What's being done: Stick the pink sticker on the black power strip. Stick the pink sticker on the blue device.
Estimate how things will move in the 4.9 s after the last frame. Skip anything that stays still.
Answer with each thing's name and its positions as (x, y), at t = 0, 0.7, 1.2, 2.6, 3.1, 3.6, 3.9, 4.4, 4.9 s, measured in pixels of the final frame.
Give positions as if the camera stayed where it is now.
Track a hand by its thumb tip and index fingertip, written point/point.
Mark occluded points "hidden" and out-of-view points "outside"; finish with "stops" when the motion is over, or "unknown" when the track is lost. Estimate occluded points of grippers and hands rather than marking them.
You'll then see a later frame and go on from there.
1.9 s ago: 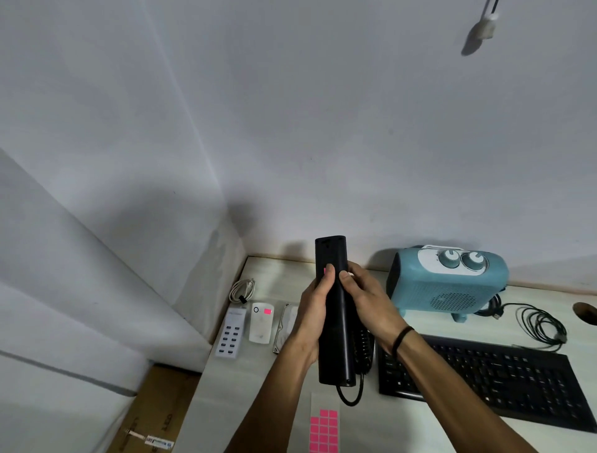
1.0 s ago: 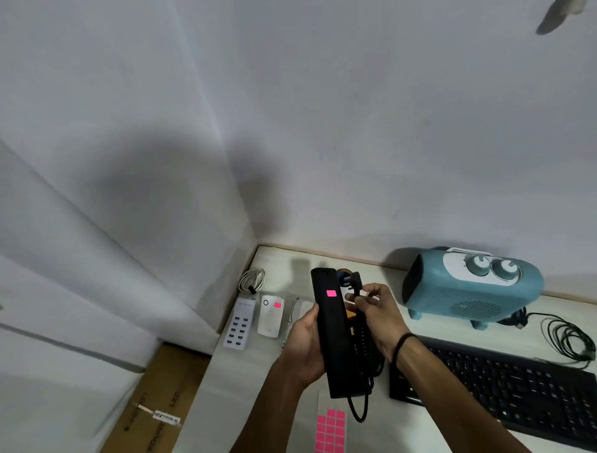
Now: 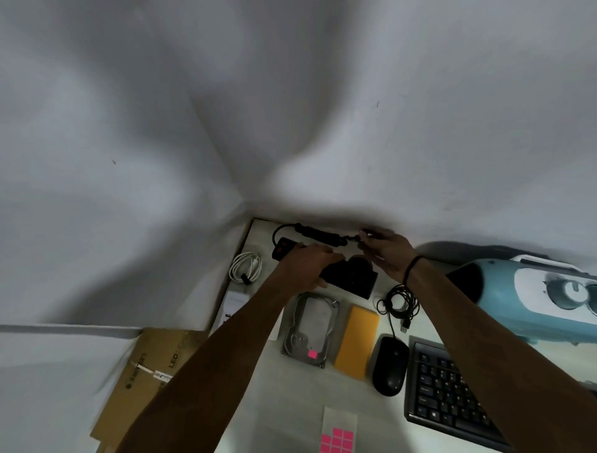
sheet of pink stickers: (338, 439) (338, 439) (338, 439) outside (359, 448) (349, 451) (344, 452) (335, 440) (335, 440)
small pink sticker: hidden hidden hidden hidden (372, 450) outside outside (418, 430) (487, 346)
left hand: (325, 285)/(340, 256) (326, 282)/(337, 251) (352, 323)/(350, 292) outside/(339, 439) outside/(368, 452) outside outside (420, 447)/(418, 435) (493, 354)/(486, 344)
right hand: (360, 237)/(359, 231) (367, 253)/(368, 244) (366, 303)/(361, 300) outside/(363, 446) outside/(369, 442) outside outside (425, 440)/(420, 437) outside/(592, 381)

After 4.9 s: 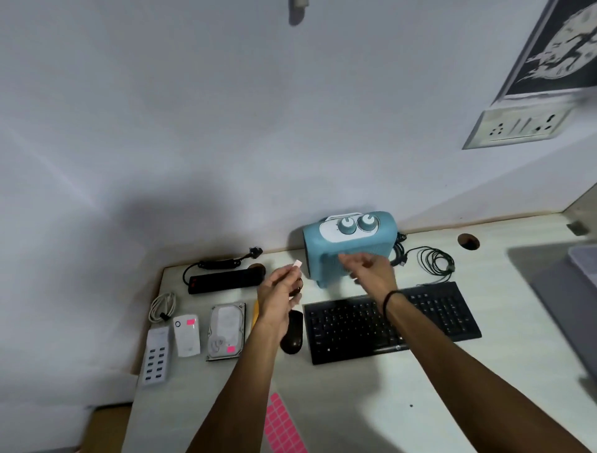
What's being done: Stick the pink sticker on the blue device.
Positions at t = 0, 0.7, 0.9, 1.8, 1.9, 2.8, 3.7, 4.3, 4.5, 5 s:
blue fan heater: (350, 245) (350, 241) (354, 245) (348, 227) (342, 223) (365, 213) (364, 221) (360, 235) (360, 265) (337, 283)
small pink sticker: (298, 264) (312, 213) (317, 212) (269, 208) (255, 207) hidden (317, 169) (350, 148) (351, 185) hidden
left hand: (300, 267)/(299, 264) (320, 211)/(325, 234) (324, 211)/(329, 232) (280, 219)/(286, 204) (264, 202)/(269, 188) (295, 161)/(308, 157) (316, 143)/(281, 126) (306, 256)/(289, 207) (309, 275)/(298, 233) (306, 273)/(299, 269)
right hand: (344, 252)/(347, 257) (366, 210)/(369, 226) (380, 219)/(376, 231) (388, 220)/(368, 205) (385, 228)/(375, 194) (413, 249)/(420, 170) (416, 270)/(431, 178) (445, 180)/(404, 198) unknown

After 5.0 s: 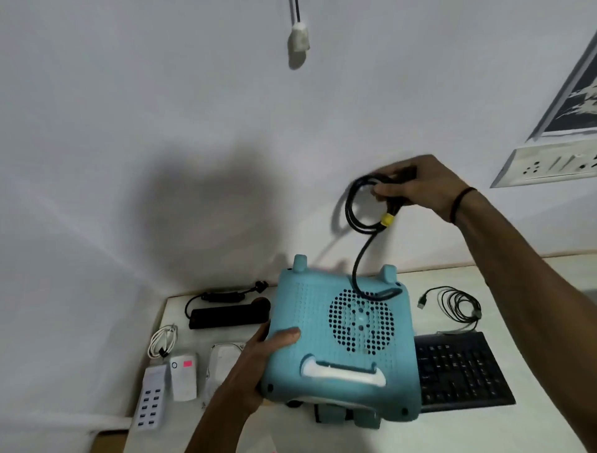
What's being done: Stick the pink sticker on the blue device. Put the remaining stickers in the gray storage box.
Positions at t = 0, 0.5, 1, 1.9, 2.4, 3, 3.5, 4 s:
sheet of pink stickers: hidden outside outside outside outside outside outside (459, 445)
blue fan heater: (341, 343) (362, 310) (364, 293) (372, 279) (368, 288) stops
left hand: (305, 337)/(300, 323) (336, 287)/(339, 307) (333, 272)/(340, 292) (322, 267)/(328, 290) (281, 363)/(299, 378) outside outside outside
right hand: (372, 190)/(371, 180) (340, 274)/(322, 269) (335, 284)/(327, 257) (334, 272)/(339, 249) (288, 382)/(290, 370) outside outside outside

